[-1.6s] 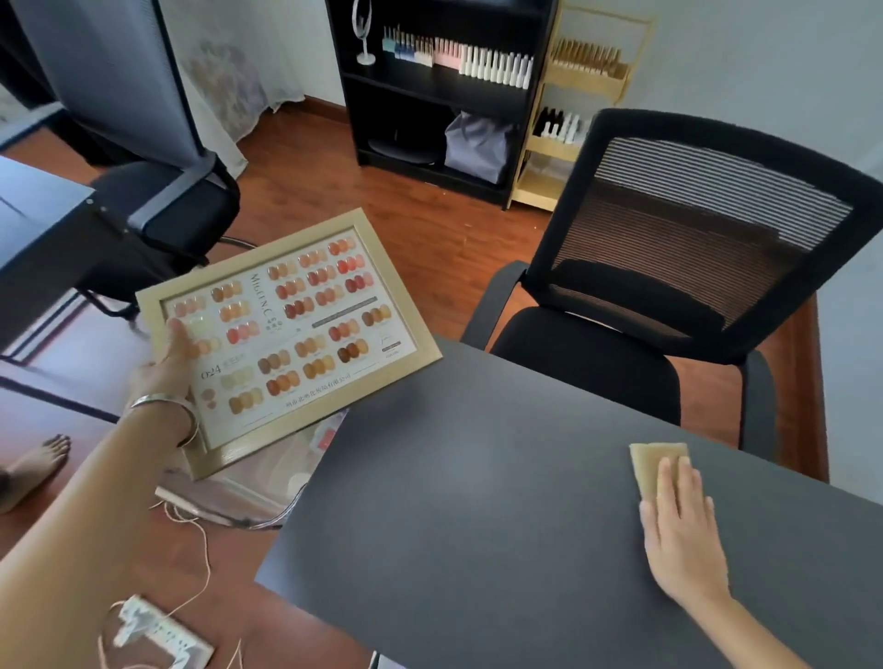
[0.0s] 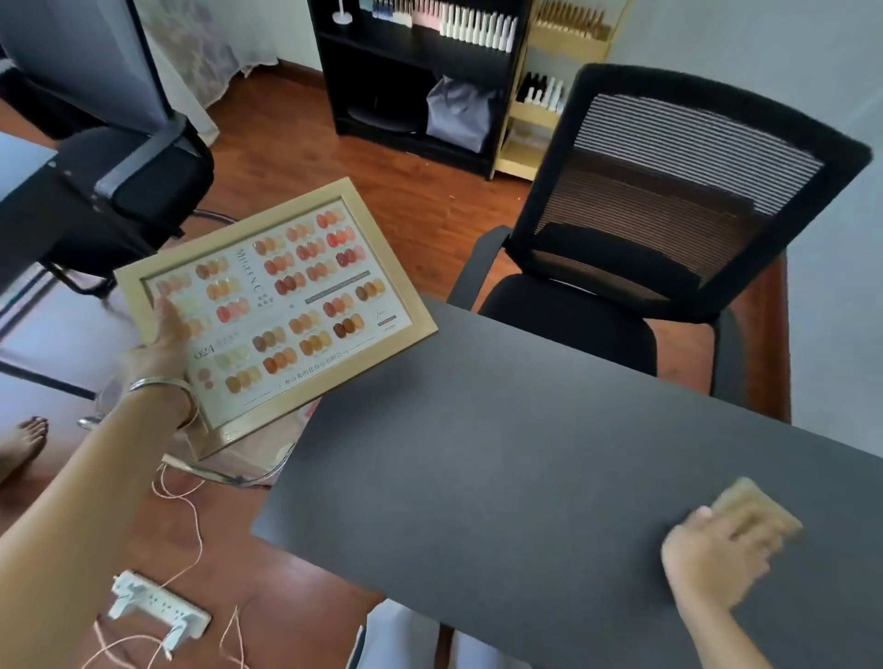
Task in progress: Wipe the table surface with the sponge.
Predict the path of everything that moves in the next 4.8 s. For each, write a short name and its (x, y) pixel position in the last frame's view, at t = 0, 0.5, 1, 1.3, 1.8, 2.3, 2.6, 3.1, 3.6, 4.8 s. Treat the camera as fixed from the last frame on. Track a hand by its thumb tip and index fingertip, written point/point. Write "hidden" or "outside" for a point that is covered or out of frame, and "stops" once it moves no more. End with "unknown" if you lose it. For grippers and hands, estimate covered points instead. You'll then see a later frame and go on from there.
gold photo frame with nail color samples: (276, 312) (384, 329) (492, 346) (600, 397) (685, 446) (524, 352) (449, 325) stops
flat tan sponge: (752, 513) (659, 526) (572, 538) outside outside hidden hidden hidden hidden outside

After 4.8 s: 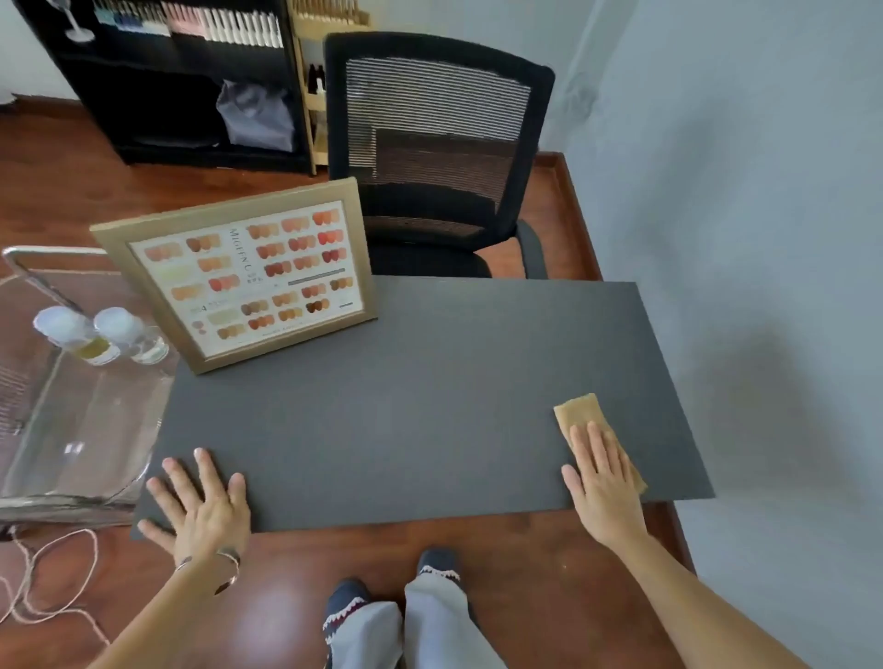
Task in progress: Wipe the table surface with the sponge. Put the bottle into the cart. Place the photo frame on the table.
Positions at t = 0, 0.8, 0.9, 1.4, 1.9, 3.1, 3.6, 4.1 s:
gold photo frame with nail color samples: (248, 279) (248, 279) (248, 279) (248, 279) (248, 279) (248, 279) (291, 277) (427, 278)
flat tan sponge: (596, 441) (656, 408) (656, 408) (656, 408) (656, 408) (656, 408) (656, 408) hidden
white-capped bottle of yellow liquid: (77, 335) (77, 335) (77, 335) (62, 332) (110, 327) (115, 321) stops
white-capped clear bottle: (132, 335) (132, 335) (132, 335) (119, 333) (154, 325) hidden (155, 318) (155, 318)
left hand: (233, 477)/(200, 454) (219, 433)/(201, 420) (160, 424)/(162, 423) (6, 341)/(18, 345) (59, 307)/(94, 323) (68, 241)/(118, 262) (146, 233)/(192, 262) (322, 220)/(341, 251)
right hand: (571, 461)/(580, 436) (492, 392)/(493, 366) (396, 387)/(386, 370) (107, 344)/(121, 332) (136, 343)/(151, 324) (257, 168)/(250, 175) (386, 213)/(386, 226) (528, 229)/(517, 245)

